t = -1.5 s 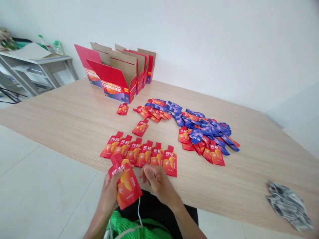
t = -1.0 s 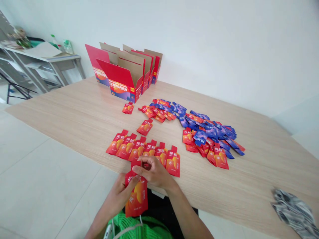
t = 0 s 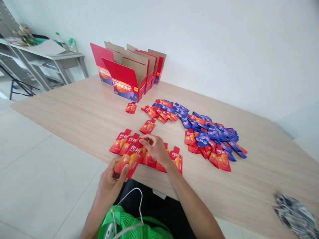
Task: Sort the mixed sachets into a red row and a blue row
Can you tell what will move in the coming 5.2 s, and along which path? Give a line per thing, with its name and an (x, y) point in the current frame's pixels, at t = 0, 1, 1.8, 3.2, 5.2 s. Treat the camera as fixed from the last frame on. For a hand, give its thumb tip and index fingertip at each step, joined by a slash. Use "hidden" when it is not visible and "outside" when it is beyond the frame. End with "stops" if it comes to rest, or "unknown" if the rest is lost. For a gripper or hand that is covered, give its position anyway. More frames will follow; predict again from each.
red sachet: (130, 159) (123, 143) stops
red sachet: (148, 127) (148, 127) (148, 127) (176, 135) (159, 160)
left hand: (131, 164)/(125, 162) (123, 149)/(115, 141) (126, 150)/(114, 140) (163, 155)/(161, 145) unknown
right hand: (137, 138)/(139, 141) (130, 130)/(130, 131) (148, 120)/(152, 121) (176, 124)/(177, 125) (154, 179)/(155, 186)

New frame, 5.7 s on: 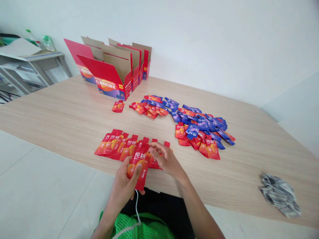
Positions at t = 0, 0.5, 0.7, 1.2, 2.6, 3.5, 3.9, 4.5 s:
red sachet: (139, 166) (125, 148) stops
red sachet: (180, 131) (180, 131) (180, 131) (180, 131) (181, 130) (174, 151) (173, 169) (176, 181)
left hand: (143, 163)/(137, 159) (128, 150)/(121, 144) (126, 151)/(116, 142) (127, 151)/(118, 141) (173, 185)/(183, 187) (174, 158)/(175, 154) (181, 173)/(174, 177) (184, 190)/(176, 190)
right hand: (149, 149)/(148, 152) (130, 132)/(130, 135) (127, 131)/(126, 134) (124, 131)/(125, 134) (179, 137)/(177, 133) (179, 167)/(174, 165) (189, 160)/(185, 157) (179, 162)/(186, 174)

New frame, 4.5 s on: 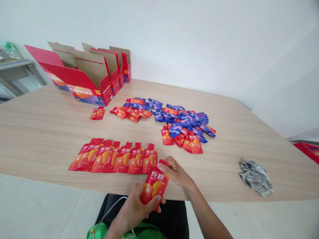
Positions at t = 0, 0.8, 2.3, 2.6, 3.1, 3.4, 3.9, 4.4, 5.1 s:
red sachet: (155, 186) (141, 167) (135, 174) (135, 173) (136, 175) (134, 176) (130, 168) (119, 158) (118, 157)
left hand: (165, 194)/(159, 194) (138, 169)/(141, 168) (144, 183)/(137, 190) (146, 182)/(138, 187) (148, 182)/(140, 187) (146, 183)/(137, 187) (137, 179)/(126, 165) (123, 169)/(109, 156) (123, 168)/(116, 157)
right hand: (157, 165)/(167, 176) (145, 185)/(142, 197) (129, 154)/(141, 162) (130, 156)/(141, 162) (128, 160)/(137, 163) (131, 150)/(145, 158) (130, 142)/(141, 149) (123, 139)/(126, 146) (128, 136)/(128, 137)

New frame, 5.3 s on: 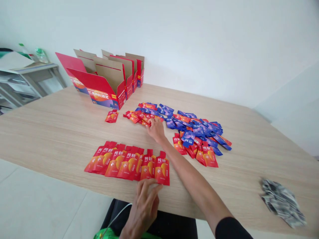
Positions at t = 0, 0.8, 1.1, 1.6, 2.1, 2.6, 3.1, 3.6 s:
red sachet: (148, 120) (153, 119) (165, 138) (172, 189) (182, 197) (182, 198) (185, 189) (171, 181)
left hand: (152, 191)/(161, 184) (155, 191)/(166, 192) (154, 177)/(159, 169) (169, 187)/(165, 182) (184, 198)/(173, 191) (186, 202)/(172, 191) (187, 206)/(178, 217) (178, 200)/(168, 212)
right hand: (147, 125)/(148, 123) (156, 121)/(154, 122) (166, 144)/(164, 146) (183, 191)/(177, 180) (173, 176)/(175, 179) (175, 175)/(178, 182) (180, 162)/(179, 168) (169, 155)/(171, 165)

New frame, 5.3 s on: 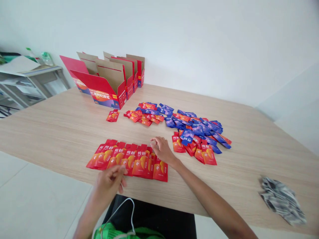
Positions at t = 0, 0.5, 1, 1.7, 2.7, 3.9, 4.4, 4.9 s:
red sachet: (113, 116) (113, 115) (113, 115) (169, 175) (174, 183) (157, 164) (153, 162) (154, 162)
right hand: (151, 144)/(150, 142) (175, 149)/(172, 146) (180, 147)/(176, 148) (179, 156)/(175, 166) (174, 159)/(178, 170) (150, 147)/(152, 149) (152, 146)/(153, 148) (153, 140)/(153, 138)

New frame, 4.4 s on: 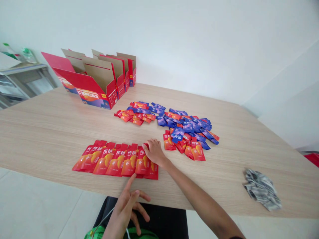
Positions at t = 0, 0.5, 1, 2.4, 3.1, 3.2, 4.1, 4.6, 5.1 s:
red sachet: (149, 118) (149, 118) (146, 118) (149, 158) (166, 181) (166, 181) (160, 171) (121, 161) (96, 158)
left hand: (141, 186)/(133, 173) (151, 186)/(147, 196) (154, 186)/(147, 196) (157, 163)/(156, 161) (173, 191)/(167, 193) (172, 189)/(166, 191) (160, 184)/(161, 202) (124, 172)/(121, 191) (97, 164)/(98, 182)
right hand: (143, 145)/(144, 147) (144, 140)/(144, 137) (151, 121)/(148, 116) (158, 180)/(155, 177) (162, 165)/(160, 169) (162, 164)/(159, 169) (160, 151)/(162, 160) (128, 142)/(130, 146) (103, 142)/(107, 141)

